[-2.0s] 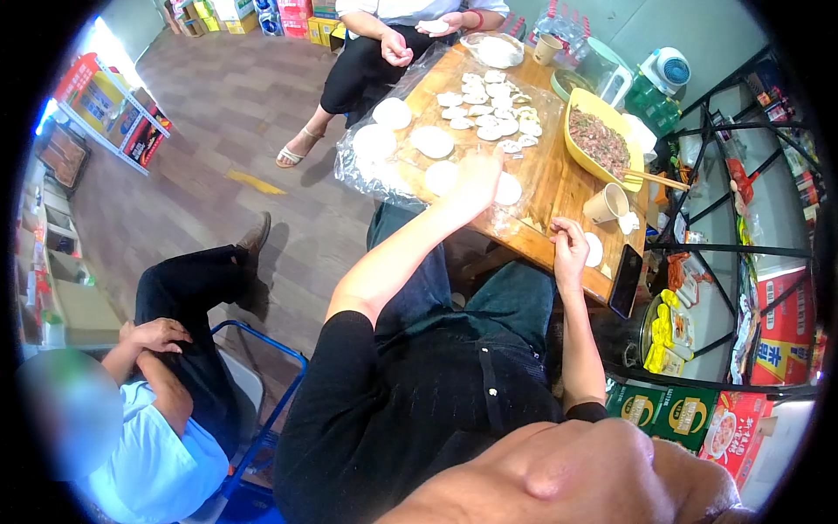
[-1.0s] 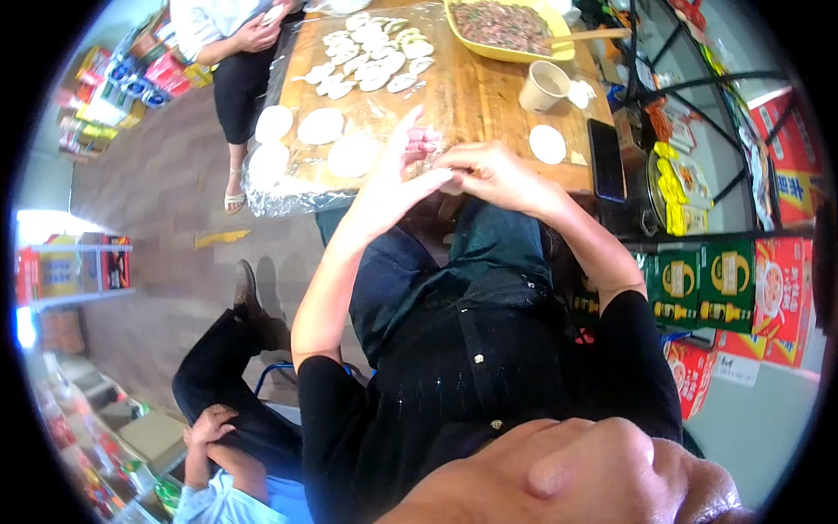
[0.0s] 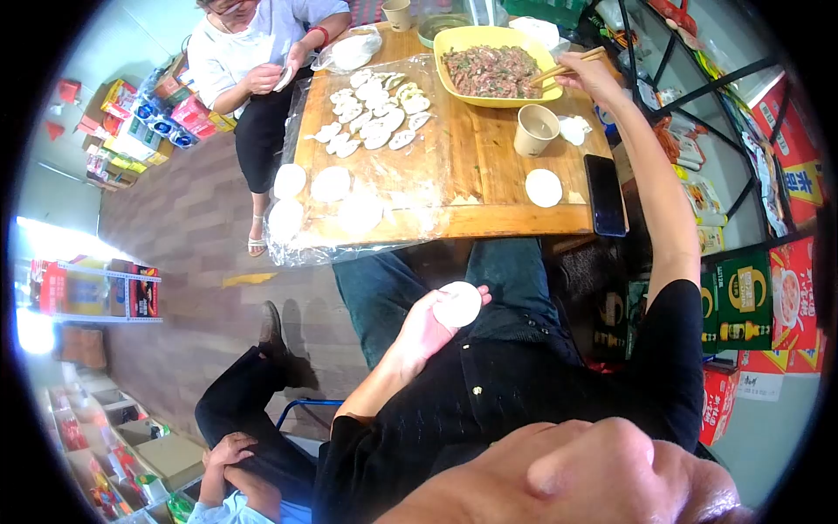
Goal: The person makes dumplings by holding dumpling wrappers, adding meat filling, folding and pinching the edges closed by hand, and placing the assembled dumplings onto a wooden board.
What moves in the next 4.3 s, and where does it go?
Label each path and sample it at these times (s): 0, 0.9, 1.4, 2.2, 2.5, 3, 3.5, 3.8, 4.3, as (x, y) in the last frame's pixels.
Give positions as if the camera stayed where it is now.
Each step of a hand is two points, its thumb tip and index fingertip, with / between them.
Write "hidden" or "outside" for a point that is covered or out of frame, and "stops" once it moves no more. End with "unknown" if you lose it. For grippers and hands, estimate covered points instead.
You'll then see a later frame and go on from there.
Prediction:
round white dumpling wrapper: (457, 304) (454, 296) (458, 298) (457, 264) (465, 189) (473, 231) (468, 226) stops
pair of wooden chopsticks: (566, 67) (482, 51) (497, 48) (540, 55) (543, 102) (537, 181) (546, 169) (532, 178) (579, 94)
left hand: (448, 296)/(474, 285) (435, 294)/(454, 281) (442, 296)/(460, 282) (434, 256)/(458, 242) (414, 167)/(465, 166) (410, 194)/(474, 203) (412, 197)/(466, 201) (418, 197)/(471, 202) (417, 200)/(463, 202)
right hand: (558, 55)/(553, 57) (475, 46)/(474, 45) (489, 40)/(489, 38) (555, 43)/(543, 41) (586, 84)/(565, 77) (579, 145)/(549, 126) (600, 126)/(572, 101) (571, 139)/(556, 142) (616, 80)/(595, 70)

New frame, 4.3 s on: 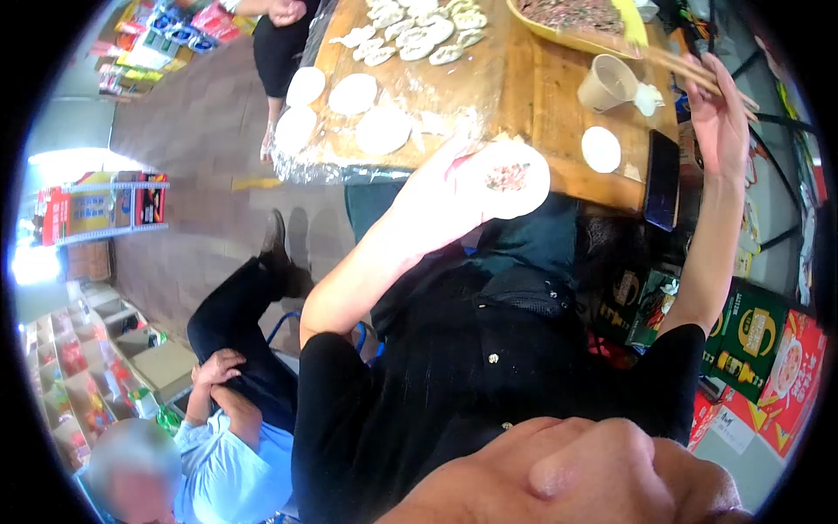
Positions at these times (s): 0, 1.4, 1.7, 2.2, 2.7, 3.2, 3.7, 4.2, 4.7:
round white dumpling wrapper: (508, 179) (606, 234) (620, 226) (620, 211) (621, 209) (616, 200) (616, 210) (624, 207) (624, 207)
left hand: (456, 131)/(515, 146) (636, 163)/(637, 123) (635, 113)/(622, 81) (639, 204)/(639, 173) (593, 233)/(606, 187) (590, 271)/(608, 225) (642, 117)/(631, 89) (643, 211)/(654, 184) (607, 262)/(633, 228)
right hand: (723, 74)/(702, 51) (640, 218)/(598, 202) (658, 211)/(608, 191) (659, 196)/(615, 175) (663, 190)/(614, 167) (657, 184)/(614, 160) (660, 194)/(609, 171) (665, 190)/(624, 163) (662, 184)/(622, 161)

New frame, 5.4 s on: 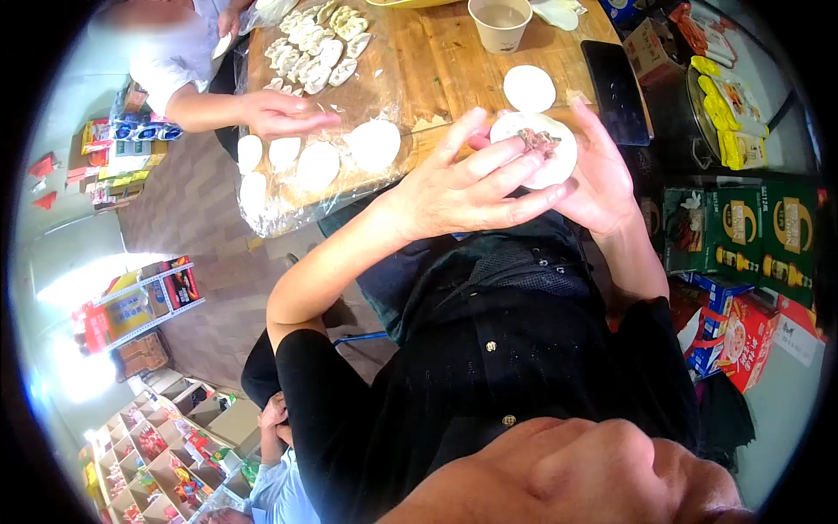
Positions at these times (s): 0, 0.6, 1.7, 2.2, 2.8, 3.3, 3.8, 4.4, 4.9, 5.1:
round white dumpling wrapper: (536, 149) (527, 157) (491, 192) (493, 182) (492, 189) (470, 179) (463, 183) (444, 187) (436, 196) (429, 202)
left hand: (516, 186)/(557, 197) (512, 206)/(547, 221) (496, 188)/(469, 136) (494, 176)/(472, 123) (473, 189)/(448, 141) (481, 212)/(380, 130) (457, 193)/(395, 140) (454, 196)/(370, 142) (452, 203)/(385, 141) (459, 217)/(450, 169)
right hand: (572, 103)/(515, 103) (573, 110)/(509, 117) (508, 220)/(470, 170) (514, 199)/(480, 164) (481, 207)/(467, 163) (499, 172)/(469, 168) (482, 173)/(465, 170) (467, 182)/(466, 175) (453, 194)/(455, 185) (442, 198)/(438, 188)

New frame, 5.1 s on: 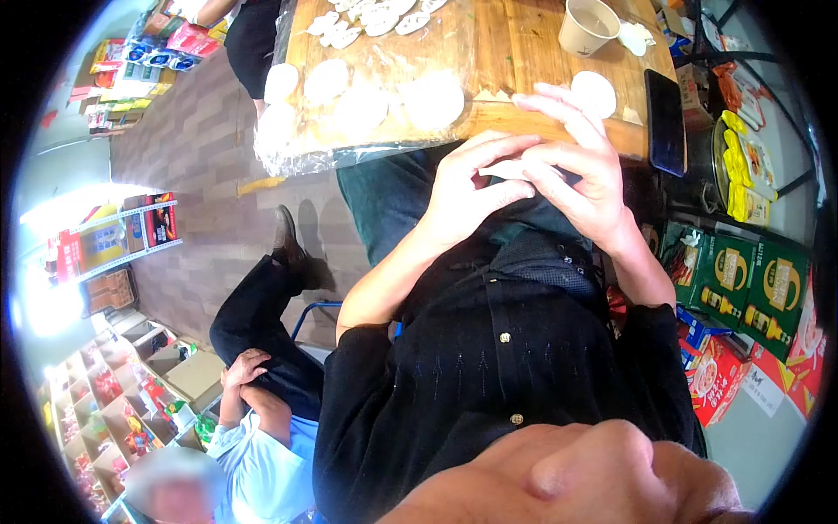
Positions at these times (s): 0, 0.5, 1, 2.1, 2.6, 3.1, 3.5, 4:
round white dumpling wrapper: (508, 169) (517, 141) (512, 153) (505, 157) stops
left hand: (531, 193)/(532, 144) (503, 150)/(511, 130) (514, 157)/(518, 146) (506, 163)/(505, 154) (506, 165)/(503, 147) (502, 159)/(494, 146) (501, 159)/(499, 145) (497, 160)/(492, 149)
right hand: (529, 168)/(526, 157) (544, 154)/(551, 115) (539, 158)/(544, 125) (524, 162)/(533, 119) (521, 160)/(540, 112) (518, 168)/(529, 125) (512, 158)/(532, 107) (515, 169)/(537, 107)

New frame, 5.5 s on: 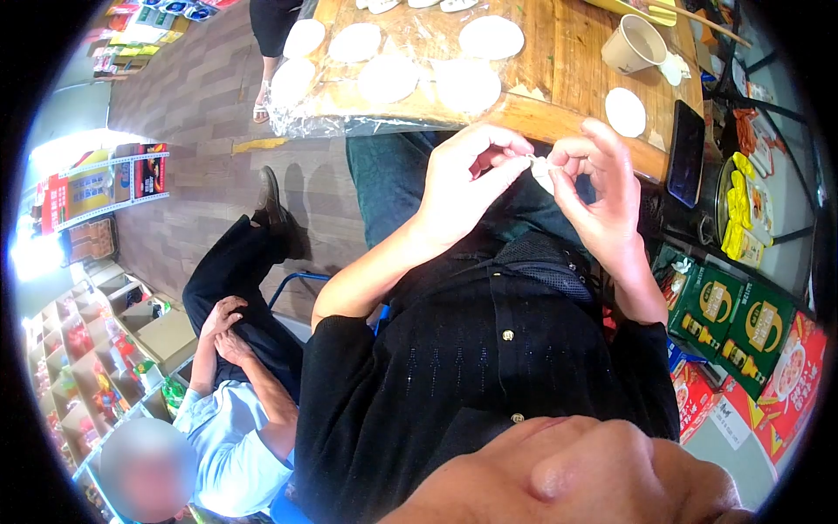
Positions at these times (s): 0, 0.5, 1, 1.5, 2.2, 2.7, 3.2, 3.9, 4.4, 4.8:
round white dumpling wrapper: (540, 170) (529, 172) (510, 122) (520, 128) (520, 131) (497, 38) (496, 0) stops
left hand: (521, 164)/(520, 147) (521, 168)/(520, 155) (494, 122)/(497, 101) (508, 126)/(508, 113) (523, 131)/(529, 116) (525, 35)/(527, 25) outside outside (503, 34)/(522, 19) (505, 28)/(514, 15)
right hand: (551, 171)/(575, 121) (540, 173)/(527, 146) (527, 142)/(534, 96) (529, 142)/(525, 115) (546, 127)/(547, 109) (596, 100)/(599, 84) (601, 105)/(602, 96) (601, 104)/(599, 95) (596, 103)/(592, 93) (593, 100)/(585, 91)

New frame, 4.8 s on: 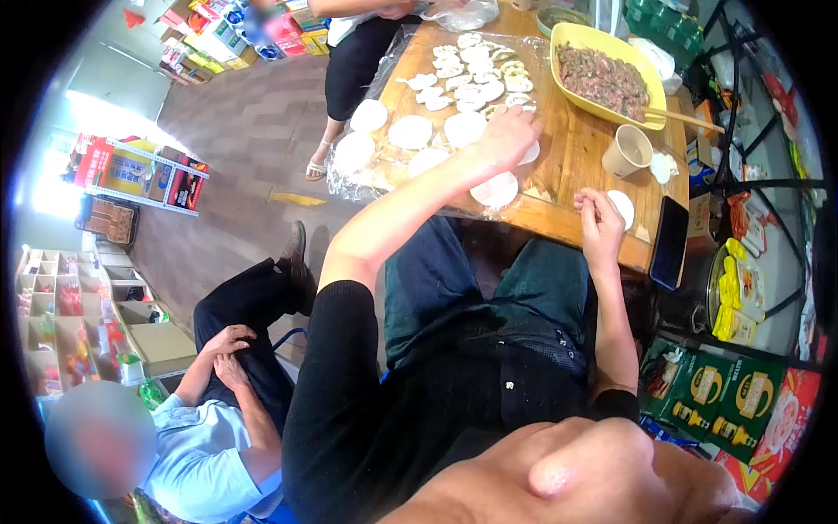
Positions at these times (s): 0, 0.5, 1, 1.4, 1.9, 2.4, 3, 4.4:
pair of wooden chopsticks: (681, 118) (681, 118) (681, 118) (681, 118) (680, 97) (646, 72) (647, 72) (626, 74)
round white dumpling wrapper: (524, 148) (521, 182) (516, 232) (508, 247) (522, 293) (491, 295) (482, 292) hidden
left hand: (527, 139)/(536, 129) (545, 160)/(546, 154) (491, 175)/(536, 181) (497, 221)/(535, 219) (526, 272)/(551, 282) (493, 279)/(511, 280) (479, 278)/(505, 278) unknown
right hand: (588, 201)/(582, 194) (561, 174)/(569, 146) (514, 219)/(510, 207) (643, 149)/(641, 145) (669, 85)/(663, 85) (639, 60)/(635, 58) (644, 62)/(636, 53) (624, 67)/(616, 62)

